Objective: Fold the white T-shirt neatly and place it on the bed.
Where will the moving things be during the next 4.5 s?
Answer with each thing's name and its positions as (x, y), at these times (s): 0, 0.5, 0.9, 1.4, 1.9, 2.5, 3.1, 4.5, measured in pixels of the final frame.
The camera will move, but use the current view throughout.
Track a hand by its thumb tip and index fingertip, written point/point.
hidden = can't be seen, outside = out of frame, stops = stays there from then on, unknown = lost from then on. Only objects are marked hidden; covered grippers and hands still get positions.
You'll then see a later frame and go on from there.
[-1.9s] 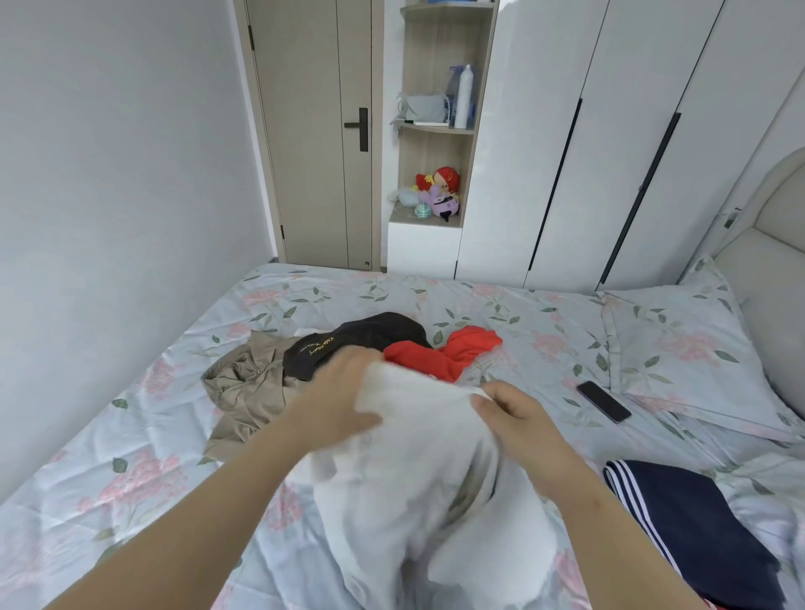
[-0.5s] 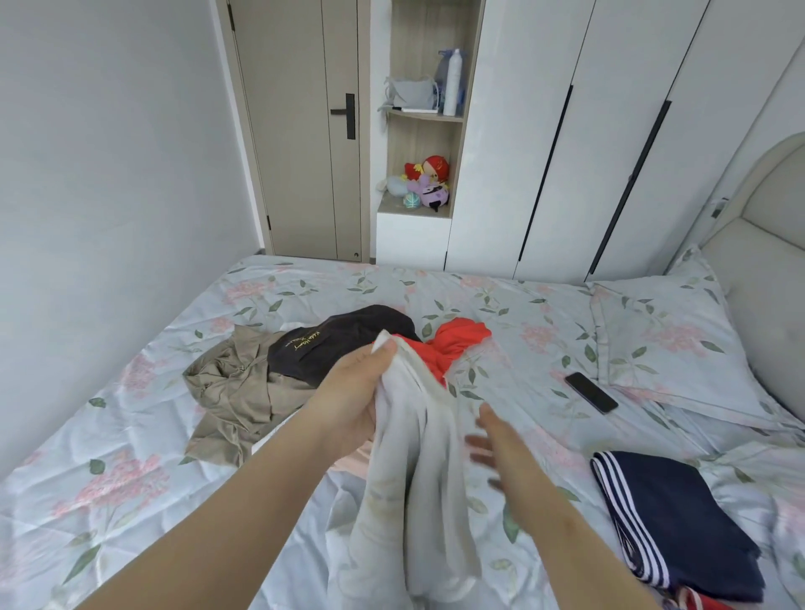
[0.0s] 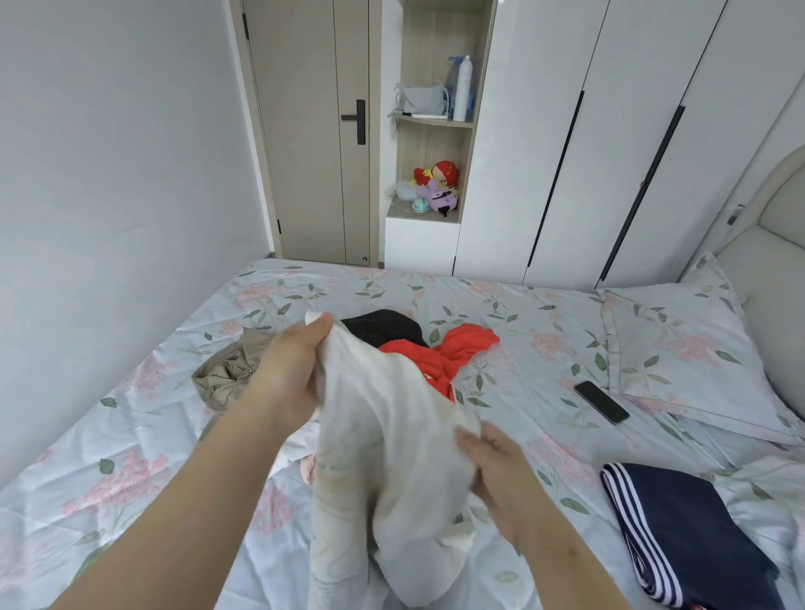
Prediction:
white T-shirt: (387, 465) (440, 498) (420, 458) (423, 442) (396, 463) (437, 492) (458, 515) outside
left hand: (332, 315)/(346, 327) (412, 382)/(397, 397) (385, 332)/(375, 327) (408, 332)/(414, 347) (416, 355)/(419, 347) (306, 400)/(312, 397) (320, 416)/(327, 380) (361, 403)/(356, 422)
right hand: (450, 435)/(446, 438) (432, 428)/(462, 423) (468, 348)/(462, 362) (506, 282)/(504, 285) (474, 338)/(457, 338) (547, 380)/(538, 371) (628, 377)/(626, 377) (672, 478)/(667, 475)

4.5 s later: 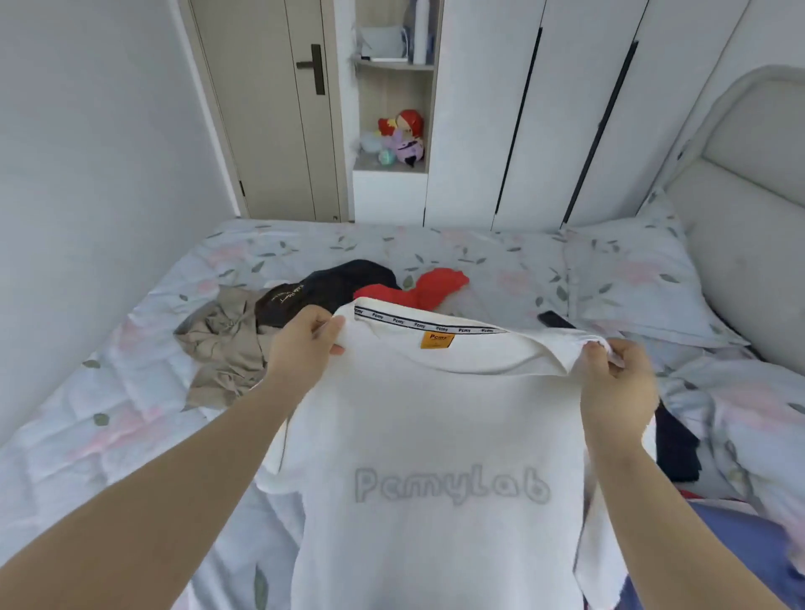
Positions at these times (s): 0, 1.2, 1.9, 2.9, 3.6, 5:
white T-shirt: (447, 484) (438, 468) (421, 470) (426, 471) (451, 484) (461, 468)
left hand: (336, 314)/(332, 329) (337, 434)/(330, 431) (300, 468)/(280, 420) (288, 432)/(283, 429) (402, 439)/(392, 407) (448, 425)/(435, 413)
right hand: (597, 344)/(595, 343) (400, 455)/(399, 432) (393, 456)/(401, 433) (394, 458)/(401, 435) (538, 474)/(548, 466) (562, 416)/(556, 403)

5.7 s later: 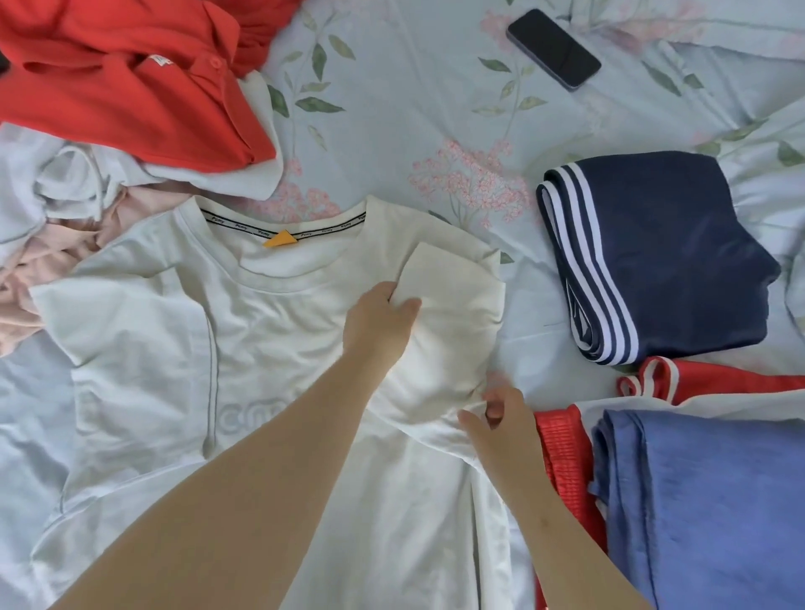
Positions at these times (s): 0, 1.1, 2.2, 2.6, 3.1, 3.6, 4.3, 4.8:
white T-shirt: (296, 409) (321, 428) (295, 444) (325, 448) (341, 445) (339, 449) (326, 453) (168, 484)
left hand: (410, 296)/(402, 291) (415, 263)/(384, 236) (376, 384)/(392, 344) (468, 337)/(462, 291) (469, 329)/(462, 290) (464, 314)/(455, 281) (421, 280)/(422, 267) (145, 305)/(127, 281)
right hand: (458, 414)/(477, 401) (476, 450)/(491, 452) (518, 459)/(518, 448) (522, 461)/(517, 475) (506, 454)/(516, 461) (544, 452)/(536, 451) (434, 456)/(427, 455) (192, 539)/(147, 548)

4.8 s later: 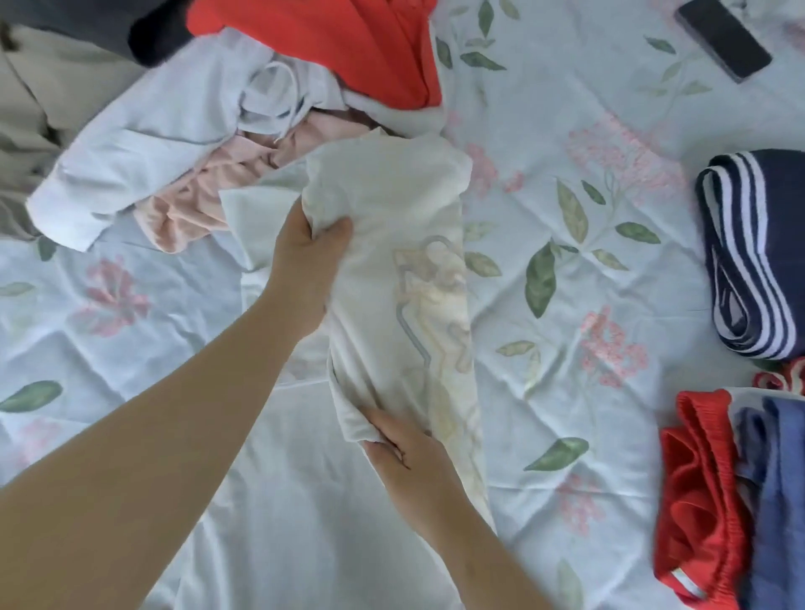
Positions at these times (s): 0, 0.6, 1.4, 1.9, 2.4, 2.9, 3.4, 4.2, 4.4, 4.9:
white T-shirt: (358, 384) (328, 432) (322, 468) (310, 475) (313, 493) (319, 467) (321, 455) (324, 441) (324, 428) (330, 394)
left hand: (348, 218)/(344, 190) (317, 362)/(279, 351) (250, 475)/(247, 439) (176, 594)/(177, 604) outside outside outside (210, 415)/(215, 410) (248, 343)/(233, 336) (237, 201)/(231, 191)
right hand: (366, 439)/(342, 436) (370, 522)/(390, 514) outside outside outside outside outside (403, 515)/(416, 505) (404, 438)/(422, 421) (407, 272)/(425, 271)

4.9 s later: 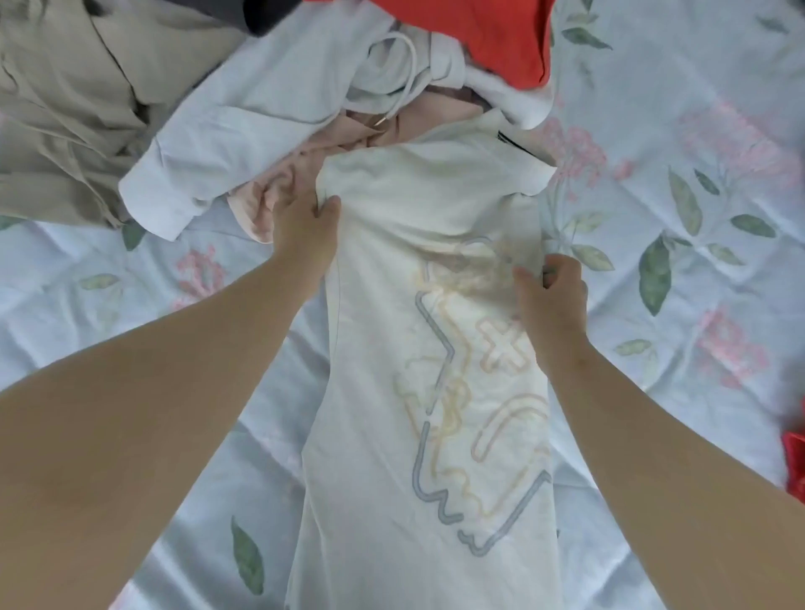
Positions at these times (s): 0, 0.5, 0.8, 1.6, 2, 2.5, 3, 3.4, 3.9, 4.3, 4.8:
white T-shirt: (434, 396) (439, 377) (433, 378) (431, 254) (414, 386) (418, 404) (419, 405) (408, 401) (410, 410) (409, 423) (418, 357)
left hand: (335, 190)/(321, 178) (358, 178)/(336, 167) (367, 187)/(351, 190) outside (314, 323)/(354, 286) (345, 413)/(331, 426) (338, 425)/(330, 418) (334, 533)/(322, 503) (374, 356)/(299, 321) (355, 261)/(344, 274) (315, 251)/(290, 208)
right hand: (517, 268)/(530, 266) (538, 117)/(562, 85) (517, 188)/(523, 202) outside (589, 361)/(604, 309) (515, 463)/(532, 487) (530, 477)/(540, 473) (500, 581)/(500, 557) (510, 390)/(535, 382) (517, 288)/(519, 286) (576, 264)/(573, 247)

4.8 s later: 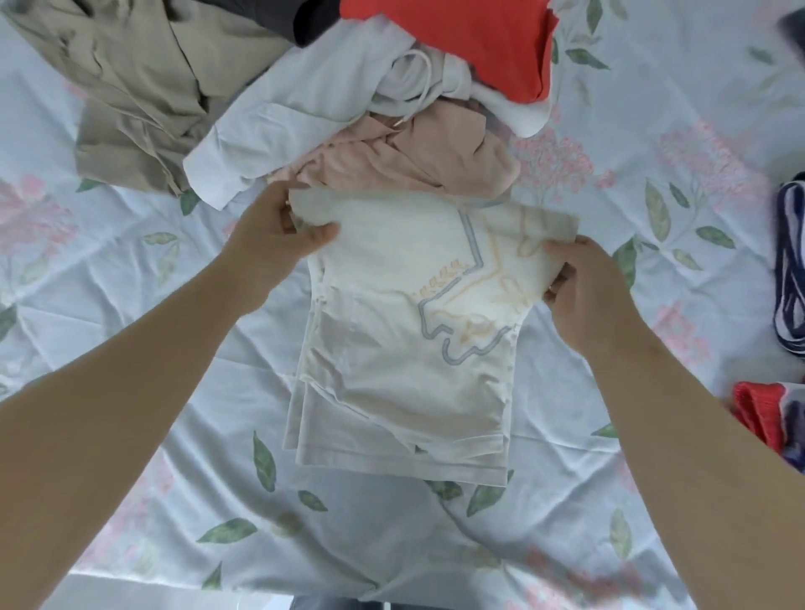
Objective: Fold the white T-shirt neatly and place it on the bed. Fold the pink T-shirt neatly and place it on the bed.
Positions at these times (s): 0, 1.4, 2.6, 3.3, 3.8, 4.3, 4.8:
white T-shirt: (415, 327) (445, 406) outside outside stops
pink T-shirt: (402, 157) (402, 157) (402, 157) (402, 157) (402, 157) (399, 172) (394, 175)
left hand: (337, 224)/(321, 190) (396, 424)/(391, 385) outside (405, 364)/(405, 303) (366, 247)/(358, 196) (380, 224)/(383, 167) (324, 204)/(334, 215)
right hand: (539, 251)/(537, 238) (568, 463)/(567, 442) outside (515, 399)/(536, 330) (475, 283)/(486, 245) (445, 197)/(451, 162) (452, 190)/(468, 200)

